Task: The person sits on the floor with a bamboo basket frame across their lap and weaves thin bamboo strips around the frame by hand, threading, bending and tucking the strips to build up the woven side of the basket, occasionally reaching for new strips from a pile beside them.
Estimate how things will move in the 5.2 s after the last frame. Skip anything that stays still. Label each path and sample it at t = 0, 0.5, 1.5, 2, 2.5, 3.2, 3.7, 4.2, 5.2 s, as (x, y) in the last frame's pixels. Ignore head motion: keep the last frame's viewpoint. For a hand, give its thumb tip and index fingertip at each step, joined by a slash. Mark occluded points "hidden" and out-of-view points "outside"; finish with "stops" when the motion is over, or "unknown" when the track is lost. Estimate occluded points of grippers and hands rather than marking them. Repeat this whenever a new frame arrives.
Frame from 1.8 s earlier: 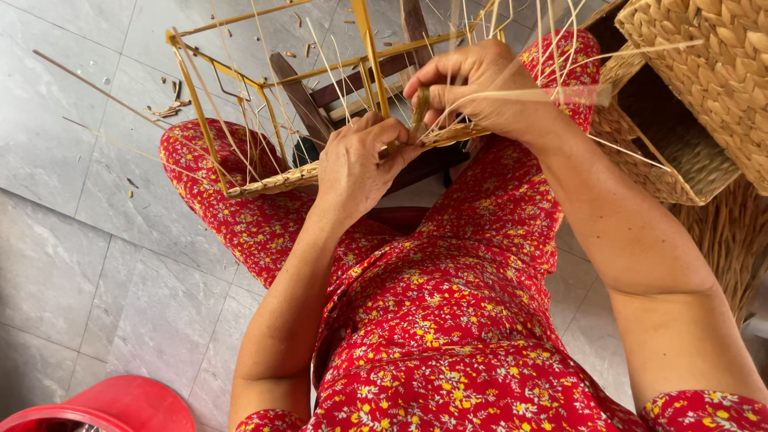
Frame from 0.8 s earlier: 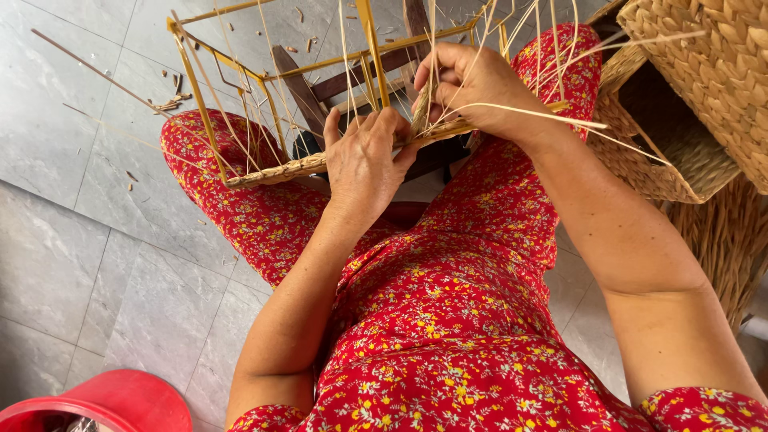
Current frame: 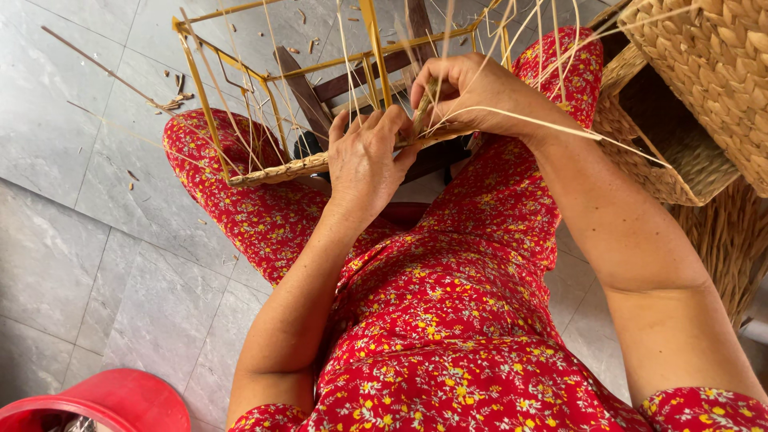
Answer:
flat tan weaving strip: (425, 108) (423, 110) (423, 124) (422, 111) (420, 156) (436, 163) (454, 173) (470, 173) (420, 109)
left hand: (413, 146)/(400, 130) (416, 140)/(395, 124) (409, 150)/(399, 131) (409, 131)/(402, 128) (409, 132)/(401, 116) (417, 138)/(404, 123) (414, 150)/(409, 129) (425, 144)/(413, 127) (419, 147)/(407, 129)
right hand: (426, 119)/(417, 105) (424, 131)/(414, 112) (421, 138)/(414, 123) (446, 155)/(439, 148) (425, 179)/(424, 181) (443, 179)/(440, 193) (446, 134)/(441, 103) (462, 122)/(463, 119) (426, 79)/(411, 71)

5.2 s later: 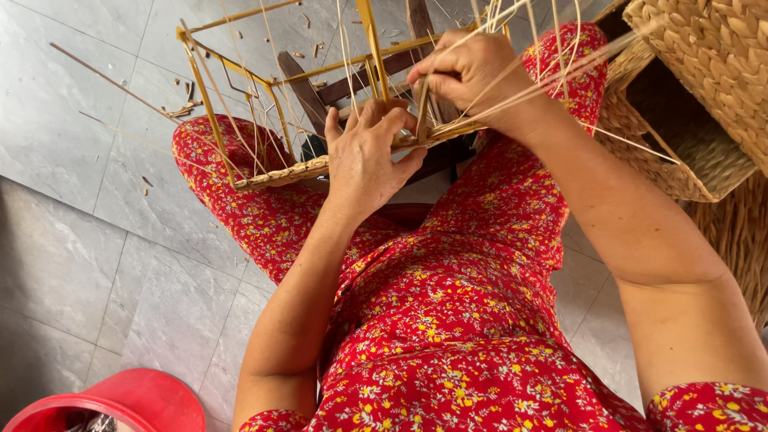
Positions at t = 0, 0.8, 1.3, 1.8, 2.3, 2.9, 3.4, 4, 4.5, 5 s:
flat tan weaving strip: (422, 110) (430, 116) (425, 118) (426, 120) (427, 123) (428, 125) (437, 172) (440, 171) (426, 97) (428, 99)
left hand: (422, 148)/(409, 131) (419, 140)/(401, 129) (418, 139)/(400, 128) (415, 147)/(402, 132) (415, 142)/(406, 135) (418, 137)/(406, 135) (421, 137)/(408, 132) (429, 151)/(422, 131) (428, 131)/(415, 128) (434, 120)/(419, 120)
right hand: (428, 80)/(413, 72) (424, 131)/(420, 118) (423, 136)/(417, 126) (427, 143)/(419, 132) (428, 137)/(414, 130) (433, 140)/(418, 148) (453, 166)/(438, 162) (460, 166)/(448, 175) (473, 117)/(492, 80) (459, 109)/(437, 96)

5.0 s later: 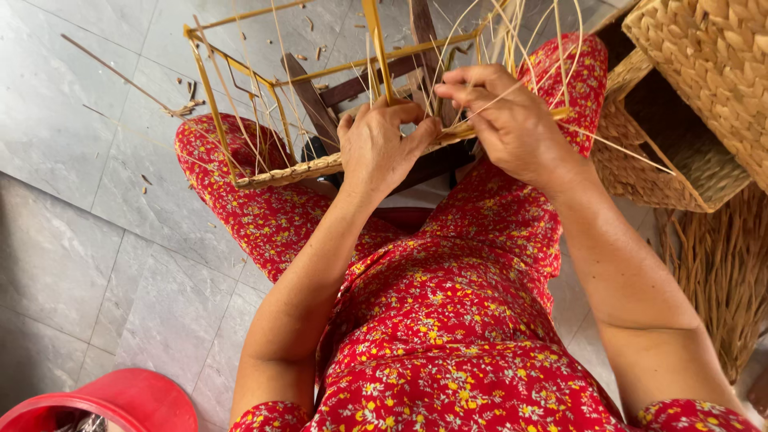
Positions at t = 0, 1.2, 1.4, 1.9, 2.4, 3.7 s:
flat tan weaving strip: (430, 103) (439, 122) (441, 124) (436, 124) (439, 122) (453, 152)
left hand: (435, 125)/(420, 124) (435, 143)/(425, 129) (435, 143)/(422, 131) (436, 143)/(424, 122) (423, 143)/(422, 134) (438, 137)/(442, 126)
right hand: (460, 114)/(439, 101) (448, 118)/(437, 114) (446, 130)/(441, 121) (441, 138)/(437, 133) (444, 139)/(441, 135) (469, 163)/(462, 153)

